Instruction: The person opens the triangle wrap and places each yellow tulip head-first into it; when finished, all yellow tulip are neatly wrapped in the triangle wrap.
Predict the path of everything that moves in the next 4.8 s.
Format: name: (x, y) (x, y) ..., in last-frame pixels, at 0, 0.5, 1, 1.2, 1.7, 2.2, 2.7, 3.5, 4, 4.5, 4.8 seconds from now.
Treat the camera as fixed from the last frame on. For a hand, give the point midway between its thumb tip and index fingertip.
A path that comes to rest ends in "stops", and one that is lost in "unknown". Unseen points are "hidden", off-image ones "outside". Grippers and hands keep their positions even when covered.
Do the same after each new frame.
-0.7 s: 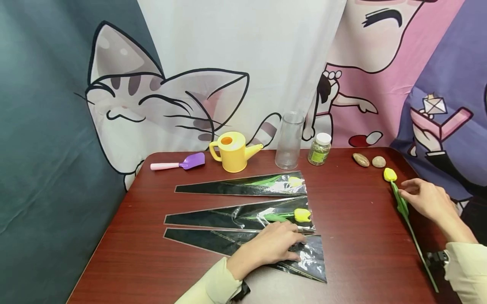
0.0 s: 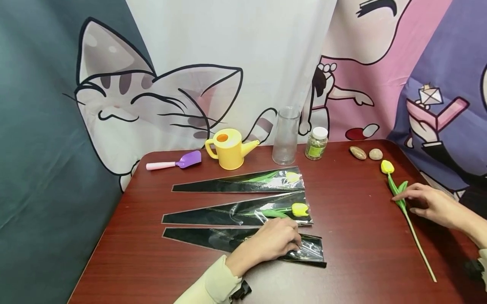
yellow tulip with green stem: (404, 210) (388, 207) (380, 207) (382, 207) (380, 209) (382, 214) (386, 220) (387, 221) (372, 225) (345, 227) (328, 229)
left hand: (301, 252) (303, 251) (302, 244) (303, 242) (301, 236) (300, 233) (300, 230) (301, 230) (301, 232) stops
right hand: (404, 206) (391, 210) (384, 209) (384, 209) (385, 212) (390, 218) (395, 224) (395, 225) (379, 228) (350, 231) (335, 232)

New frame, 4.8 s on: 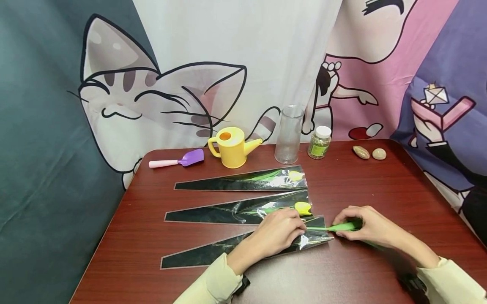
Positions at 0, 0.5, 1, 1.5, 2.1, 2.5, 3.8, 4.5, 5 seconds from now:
yellow tulip with green stem: (332, 228) (326, 230) (324, 229) (325, 230) (324, 230) (321, 231) (305, 232) stops
right hand: (338, 231) (331, 232) (329, 230) (356, 221) (368, 227) (364, 228) (325, 233) (348, 226) (345, 226)

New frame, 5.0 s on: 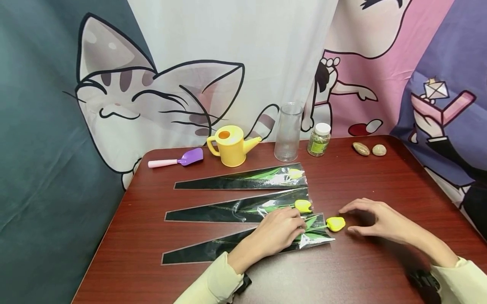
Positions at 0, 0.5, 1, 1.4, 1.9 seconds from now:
yellow tulip with green stem: (304, 230) (304, 230) (305, 230) (300, 234) (294, 237)
right hand: (345, 223) (344, 222) (345, 224) (339, 228) (326, 234)

